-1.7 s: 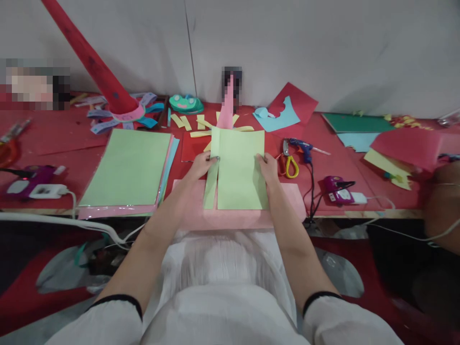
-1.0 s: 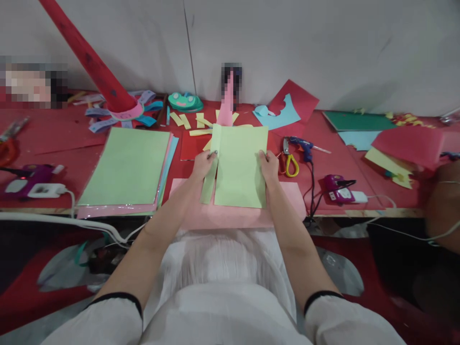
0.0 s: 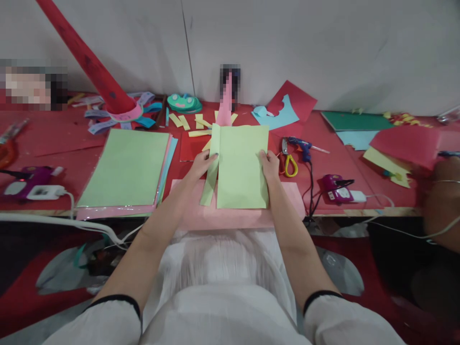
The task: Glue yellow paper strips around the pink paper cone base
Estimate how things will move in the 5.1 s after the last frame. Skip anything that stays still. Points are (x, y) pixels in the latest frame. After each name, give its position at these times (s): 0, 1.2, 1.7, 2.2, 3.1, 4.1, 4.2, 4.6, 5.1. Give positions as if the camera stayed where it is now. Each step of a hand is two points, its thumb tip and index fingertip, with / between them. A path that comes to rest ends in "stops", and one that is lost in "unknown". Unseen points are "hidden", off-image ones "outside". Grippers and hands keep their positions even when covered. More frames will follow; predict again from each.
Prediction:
light green paper sheet: (242, 166) (243, 166) (241, 170) (240, 174) (234, 188) (237, 193) stops
light green paper strip: (212, 169) (211, 170) (209, 172) (207, 174) (204, 185) stops
left hand: (217, 155)/(215, 158) (217, 158)/(216, 162) (215, 154)/(213, 160) (215, 155)/(214, 157) (213, 154)/(212, 149) (214, 153)/(212, 150) (215, 153)/(213, 151) (211, 153)/(210, 157) (212, 153)/(213, 148)
right hand: (260, 149)/(267, 160) (260, 149)/(267, 160) (257, 152)/(264, 161) (256, 153)/(259, 160) (254, 155)/(253, 158) (250, 159)/(250, 160) (251, 157)/(250, 160) (251, 155)/(254, 163) (254, 154)/(255, 162)

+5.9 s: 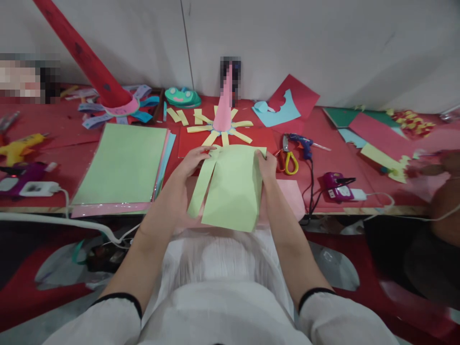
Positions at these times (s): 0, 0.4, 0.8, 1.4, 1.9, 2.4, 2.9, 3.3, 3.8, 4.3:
light green paper sheet: (235, 187) (236, 187) (236, 187) (234, 185) (235, 174) (237, 187) (236, 187) stops
light green paper strip: (203, 180) (204, 182) (204, 183) (203, 183) (202, 185) (202, 186) (202, 186) (201, 187) (201, 187) (201, 191)
left hand: (211, 158)/(216, 148) (209, 148)/(213, 146) (210, 152)/(211, 148) (205, 150)/(210, 147) (202, 154)/(208, 152) (201, 153)/(207, 152) (202, 154)/(207, 150) (203, 155)/(211, 147) (209, 158)/(211, 145) (211, 157)/(210, 146)
right hand: (257, 150)/(259, 159) (254, 151)/(257, 160) (255, 150)/(257, 160) (254, 151)/(255, 155) (252, 155)/(250, 154) (250, 163)/(243, 161) (249, 157)/(244, 154) (248, 156)/(246, 156) (252, 151)/(255, 159) (253, 154)/(259, 162)

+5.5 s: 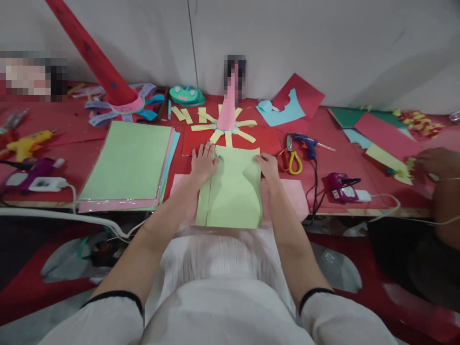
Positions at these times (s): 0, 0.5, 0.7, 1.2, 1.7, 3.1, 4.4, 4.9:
light green paper sheet: (235, 186) (235, 180) stops
light green paper strip: (204, 190) (204, 185) (206, 181) (206, 183) (205, 184) (203, 186) (203, 185) (205, 177)
left hand: (218, 156)/(213, 144) (209, 150)/(210, 138) (208, 148)/(209, 135) (214, 157)/(214, 145) (218, 155)/(216, 143) (222, 157)/(216, 144) (222, 157)/(216, 144) (206, 145)/(204, 134)
right hand: (257, 155)/(262, 162) (255, 155)/(256, 159) (256, 153)/(257, 158) (259, 151)/(259, 156) (258, 151)/(259, 157) (261, 159)/(255, 158) (263, 158)/(257, 158) (257, 155)/(256, 149)

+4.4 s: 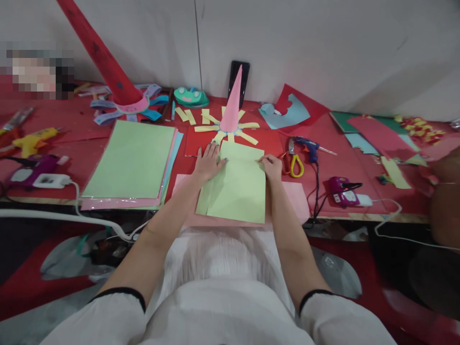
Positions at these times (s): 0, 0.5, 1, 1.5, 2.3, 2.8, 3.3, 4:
light green paper sheet: (239, 181) (237, 179) (242, 170) (239, 171) (237, 173) (237, 173) (239, 175) (242, 164)
light green paper strip: (205, 186) (207, 178) (210, 173) (209, 172) (207, 180) (207, 183) (207, 182) (207, 173)
left hand: (225, 158)/(219, 145) (208, 146)/(207, 135) (208, 148)/(209, 139) (209, 151)/(211, 141) (219, 157)/(215, 144) (221, 158)/(214, 145) (221, 157)/(215, 145) (213, 149)/(214, 143)
right hand: (264, 160)/(259, 161) (259, 157)/(258, 151) (262, 156)/(264, 146) (260, 154)/(260, 148) (258, 157)/(256, 153) (259, 162)/(253, 161) (262, 162)/(257, 161) (263, 154)/(265, 148)

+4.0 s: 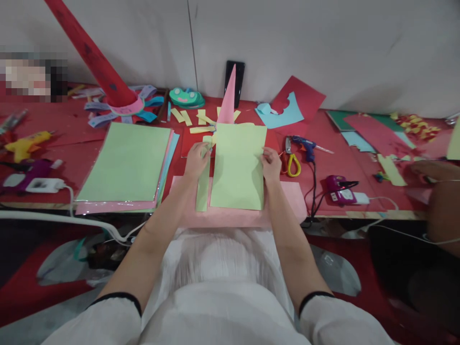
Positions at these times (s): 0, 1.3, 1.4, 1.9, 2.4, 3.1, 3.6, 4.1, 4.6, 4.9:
light green paper sheet: (239, 165) (235, 167) (235, 167) (236, 166) (236, 165) (235, 166) (236, 166) (232, 157) (228, 151) (227, 151)
left hand: (209, 150)/(210, 144) (212, 145)/(208, 156) (212, 146)/(208, 156) (213, 150)/(207, 158) (204, 145)/(205, 152) (211, 145)/(208, 155) (213, 151)/(210, 156) (211, 145)/(202, 156) (205, 141)/(197, 155) (212, 145)/(202, 158)
right hand: (260, 154)/(262, 148) (255, 156)/(258, 147) (255, 156)/(258, 147) (256, 155)/(258, 146) (257, 154)/(260, 146) (256, 154)/(259, 146) (256, 155)/(259, 145) (259, 151)/(256, 148) (251, 156)/(252, 162) (252, 155)/(251, 160)

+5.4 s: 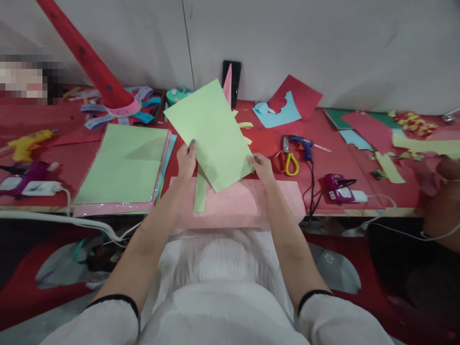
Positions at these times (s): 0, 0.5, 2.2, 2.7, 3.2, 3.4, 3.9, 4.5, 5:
light green paper sheet: (211, 134) (242, 117) hidden (285, 102) (275, 117) stops
left hand: (196, 139)/(193, 152) (200, 140)/(204, 143) (199, 142)/(205, 147) (200, 143)/(206, 148) (200, 151)/(197, 152) (203, 155)/(197, 152) (201, 155)/(197, 152) (205, 155)/(200, 143) (213, 159)/(209, 146)
right hand: (248, 156)/(247, 158) (264, 149)/(262, 148) unknown

